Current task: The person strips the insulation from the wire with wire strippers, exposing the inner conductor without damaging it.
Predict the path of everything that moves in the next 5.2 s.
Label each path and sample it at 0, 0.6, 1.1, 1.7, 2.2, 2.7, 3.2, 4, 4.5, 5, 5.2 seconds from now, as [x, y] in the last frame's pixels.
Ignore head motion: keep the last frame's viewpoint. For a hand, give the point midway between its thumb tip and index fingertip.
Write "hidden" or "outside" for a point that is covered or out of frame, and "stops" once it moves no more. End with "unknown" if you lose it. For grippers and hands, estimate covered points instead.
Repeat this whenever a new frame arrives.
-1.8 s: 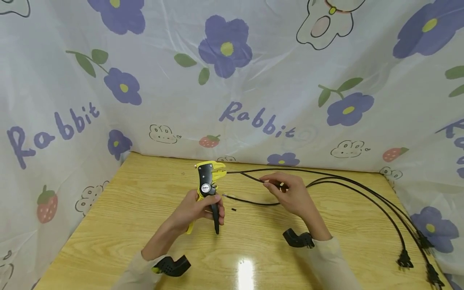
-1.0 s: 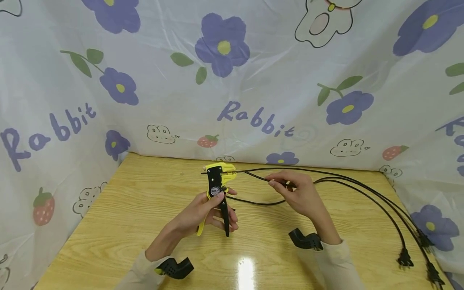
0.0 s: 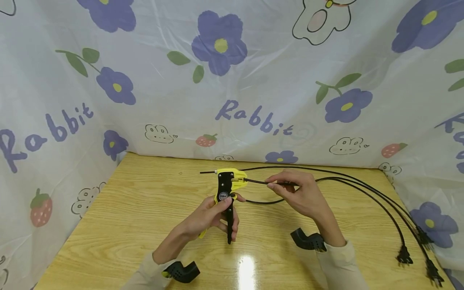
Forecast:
left hand: [232, 198] [233, 200] [231, 208] [230, 215] [230, 215] [230, 214] [233, 216] [232, 216] [231, 217] [230, 215] [228, 212]
right hand: [261, 184] [258, 185] [257, 185] [256, 184] [255, 185] [255, 184] [254, 183] stops

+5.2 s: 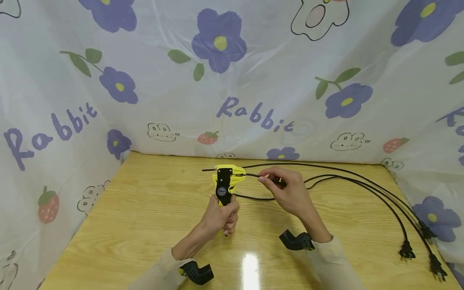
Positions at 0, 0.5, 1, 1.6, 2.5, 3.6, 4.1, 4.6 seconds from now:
left hand: [229, 208] [232, 207] [232, 211] [231, 216] stops

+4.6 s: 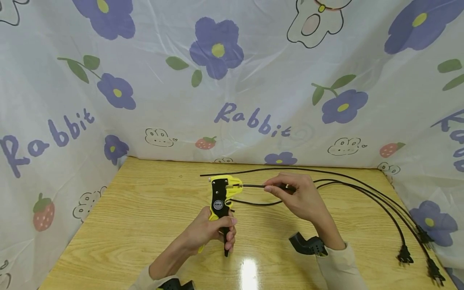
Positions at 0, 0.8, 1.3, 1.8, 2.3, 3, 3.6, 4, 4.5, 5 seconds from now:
yellow and black wire stripper: [219, 206] [219, 205] [219, 204] [210, 201] [202, 197] [198, 204] [189, 210] [187, 211] stops
black power cord with plug: [351, 184] [351, 184] [351, 184] [353, 183] [354, 182] [348, 179] [344, 178] [343, 177] [341, 177] [339, 176]
right hand: [259, 187] [260, 186] [260, 187] [271, 182] [273, 181] [253, 185] [242, 190] [238, 188] [235, 179] [234, 184]

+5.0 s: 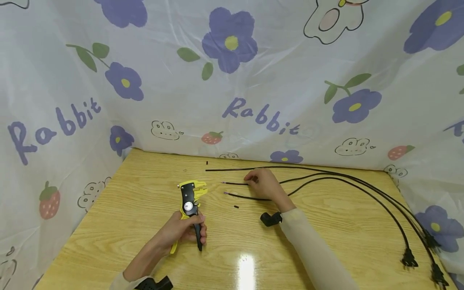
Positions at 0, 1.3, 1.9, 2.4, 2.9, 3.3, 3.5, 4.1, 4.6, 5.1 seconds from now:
yellow and black wire stripper: [189, 207] [182, 208] [186, 205] [190, 202] [194, 199] [200, 196] [202, 196] [212, 194] [221, 195] [230, 194]
black power cord with plug: [337, 173] [337, 174] [343, 174] [349, 174] [354, 174] [358, 174] [361, 174] [364, 174] [366, 174] [368, 175]
left hand: [200, 218] [193, 216] [196, 215] [200, 213] [204, 211] [209, 209] [211, 208] [221, 208] [230, 210] [237, 210]
right hand: [239, 180] [229, 176] [236, 175] [244, 172] [252, 172] [260, 172] [263, 173] [272, 177] [279, 182] [278, 183]

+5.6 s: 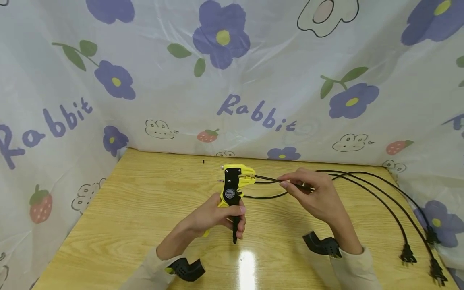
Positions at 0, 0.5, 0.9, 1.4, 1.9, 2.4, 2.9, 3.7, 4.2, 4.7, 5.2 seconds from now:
right hand: [274, 183] [271, 185] [270, 186] [269, 185] [268, 186] [266, 185] [264, 184] [262, 183] stops

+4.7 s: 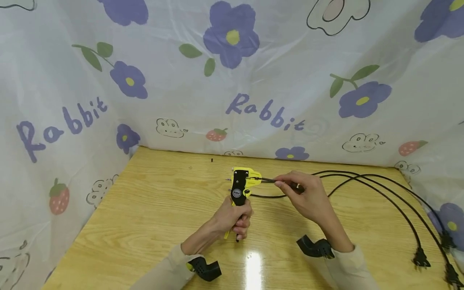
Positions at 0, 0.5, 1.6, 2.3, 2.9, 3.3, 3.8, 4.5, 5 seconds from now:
yellow and black wire stripper: [238, 194] [237, 195] [239, 194] [241, 196] [242, 196] [241, 196] [241, 195] [218, 182] [220, 185]
black power cord with plug: [370, 175] [370, 175] [372, 176] [373, 176] [375, 176] [377, 176] [377, 176] [393, 178] [387, 176]
left hand: [241, 214] [241, 214] [246, 210] [249, 214] [250, 215] [250, 214] [250, 213] [228, 196] [231, 199]
right hand: [269, 182] [268, 183] [270, 181] [274, 181] [276, 182] [278, 182] [278, 181] [305, 169] [290, 173]

